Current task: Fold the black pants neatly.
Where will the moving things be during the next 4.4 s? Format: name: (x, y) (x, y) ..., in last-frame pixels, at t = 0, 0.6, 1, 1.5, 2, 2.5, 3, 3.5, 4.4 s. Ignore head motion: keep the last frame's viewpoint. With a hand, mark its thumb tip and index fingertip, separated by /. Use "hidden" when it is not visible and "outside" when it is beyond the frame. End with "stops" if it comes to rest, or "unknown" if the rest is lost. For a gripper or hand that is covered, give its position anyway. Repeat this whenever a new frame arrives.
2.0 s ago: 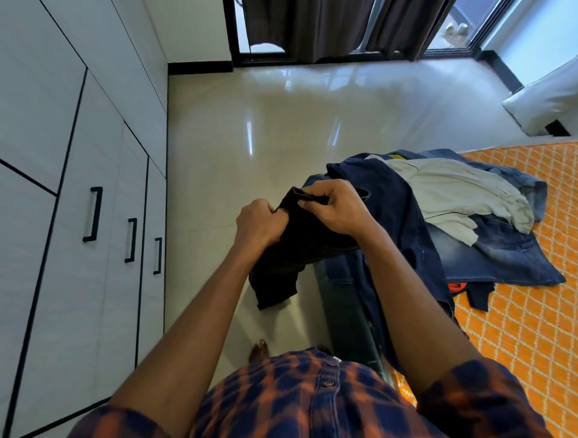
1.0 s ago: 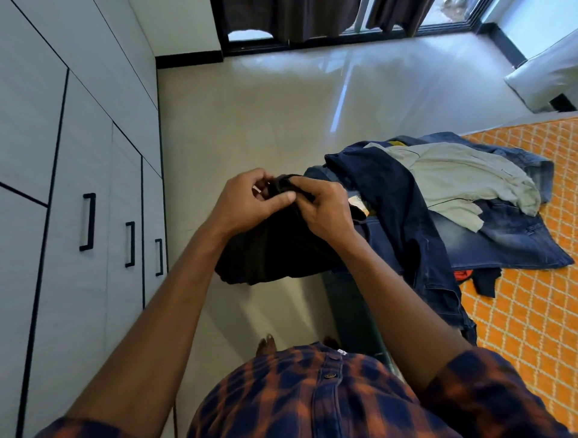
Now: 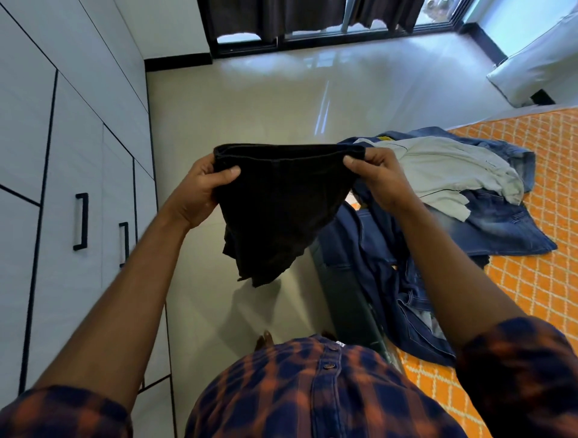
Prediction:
black pants: (282, 203) (293, 208) (295, 151) (282, 290) (292, 245) (324, 275) (518, 248) outside (543, 363)
left hand: (239, 173)/(251, 157) (243, 180)/(249, 169) (213, 100)/(249, 123) (249, 241)/(257, 240) (253, 231)/(254, 226) (298, 216)/(286, 209) (527, 152)/(531, 137) outside (532, 307)/(538, 307)
right hand: (341, 159)/(336, 164) (344, 165)/(334, 170) (384, 60)/(341, 81) (317, 244)/(318, 236) (334, 259)/(349, 226) (375, 254)/(374, 248) outside outside outside

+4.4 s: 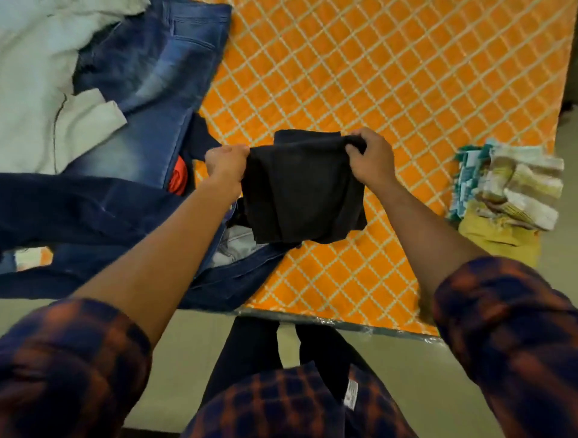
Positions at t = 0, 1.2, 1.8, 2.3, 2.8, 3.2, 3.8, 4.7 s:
black pants: (303, 188) (305, 181) (304, 181) (317, 179) (321, 181) (311, 155) (306, 185) (316, 200)
left hand: (245, 151)/(245, 150) (297, 171)/(291, 146) (297, 222)/(316, 194) (302, 191)/(328, 180) (283, 172)/(310, 152) (288, 194)/(310, 177) (302, 191)/(297, 164) (299, 187)/(276, 169)
right hand: (349, 145)/(347, 140) (341, 214)/(362, 196) (335, 231)/(349, 209) (344, 220)/(365, 207) (362, 220)/(361, 218) (389, 153)/(354, 146) (307, 201)/(311, 181) (343, 202)/(344, 192)

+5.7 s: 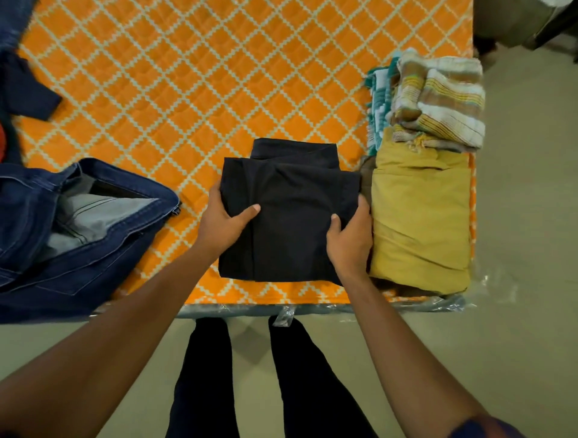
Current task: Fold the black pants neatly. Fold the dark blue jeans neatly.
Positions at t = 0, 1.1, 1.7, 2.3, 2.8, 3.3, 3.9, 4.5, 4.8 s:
dark blue jeans: (59, 244) outside outside outside hidden hidden hidden hidden hidden
left hand: (257, 204)/(230, 178) outside (30, 273)/outside outside unknown
right hand: (335, 216)/(358, 195) (130, 237)/(126, 223) (148, 245)/(160, 255) outside unknown

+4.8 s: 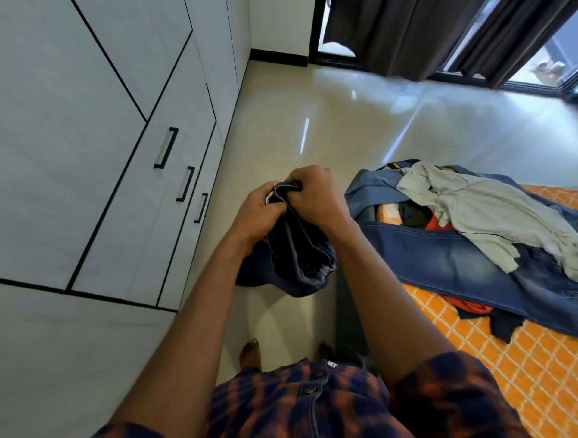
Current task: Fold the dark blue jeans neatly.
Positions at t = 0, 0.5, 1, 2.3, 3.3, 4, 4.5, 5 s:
dark blue jeans: (289, 248) (290, 248) (293, 247) (289, 265) (284, 272) (287, 278) (294, 282) (291, 266)
left hand: (282, 207)/(292, 187) (278, 224)/(278, 213) (281, 225)/(273, 217) (268, 247)/(263, 240) (264, 257)/(262, 250) (274, 263)/(277, 254) (278, 272)/(281, 265) (265, 261)/(264, 258)
right hand: (285, 187)/(286, 192) (310, 250)/(323, 216) (316, 242)/(331, 229) (325, 260)/(321, 247) (329, 256)/(322, 250) (304, 286)/(306, 266) (318, 284)/(328, 275) (331, 245)/(338, 249)

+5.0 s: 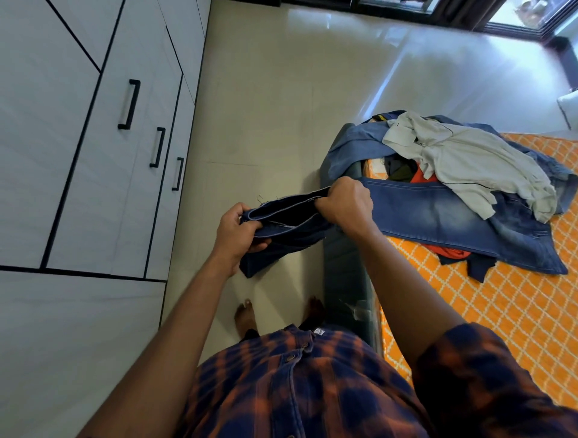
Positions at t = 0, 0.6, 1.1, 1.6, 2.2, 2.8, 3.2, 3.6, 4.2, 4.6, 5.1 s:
dark blue jeans: (284, 226) (290, 229) (305, 215) (316, 211) (295, 201) (298, 151) (290, 143) (284, 23) (269, 234) (286, 216) (314, 250)
left hand: (257, 223)/(256, 219) (263, 231)/(260, 225) (282, 228)/(277, 222) (275, 211)/(292, 199) (275, 183)/(281, 170) (273, 139)/(278, 114) (247, 90)/(254, 81) outside (250, 200)/(258, 197) (267, 220)/(267, 215) (295, 231)/(303, 206)
right hand: (324, 201)/(332, 206) (328, 203)/(329, 211) (338, 193)/(345, 190) (365, 182)/(376, 192) (351, 182)/(340, 187) (344, 164)/(342, 142) (330, 103)/(325, 95) outside (303, 198)/(301, 197) (328, 199)/(339, 188) (372, 235)/(373, 219)

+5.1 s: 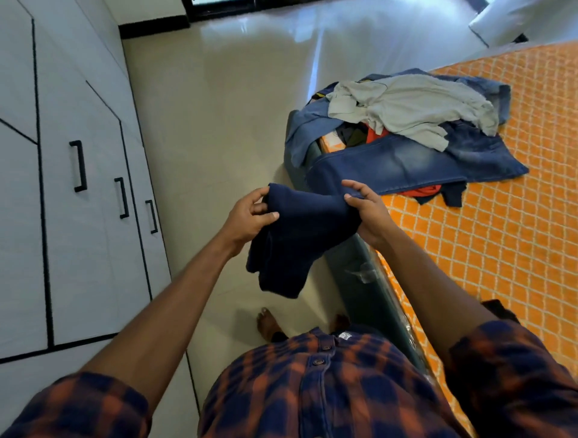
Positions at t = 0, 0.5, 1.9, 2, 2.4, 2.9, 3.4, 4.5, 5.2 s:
dark blue jeans: (298, 230) (379, 251) outside outside (479, 248) (461, 225) (449, 230) (527, 367) (547, 355)
left hand: (274, 219)/(273, 195) (334, 243)/(342, 202) outside/(567, 2) (540, 90)/(539, 79) (423, 285)/(424, 279) (439, 193)/(435, 192) (431, 224)/(409, 214) (499, 350)/(491, 329) (459, 245)/(457, 244)
right hand: (343, 197)/(339, 183) (400, 253)/(391, 227) outside outside (472, 309)/(471, 305) (477, 210)/(480, 211) (462, 234)/(477, 241) (513, 385)/(520, 397) (491, 283)/(484, 277)

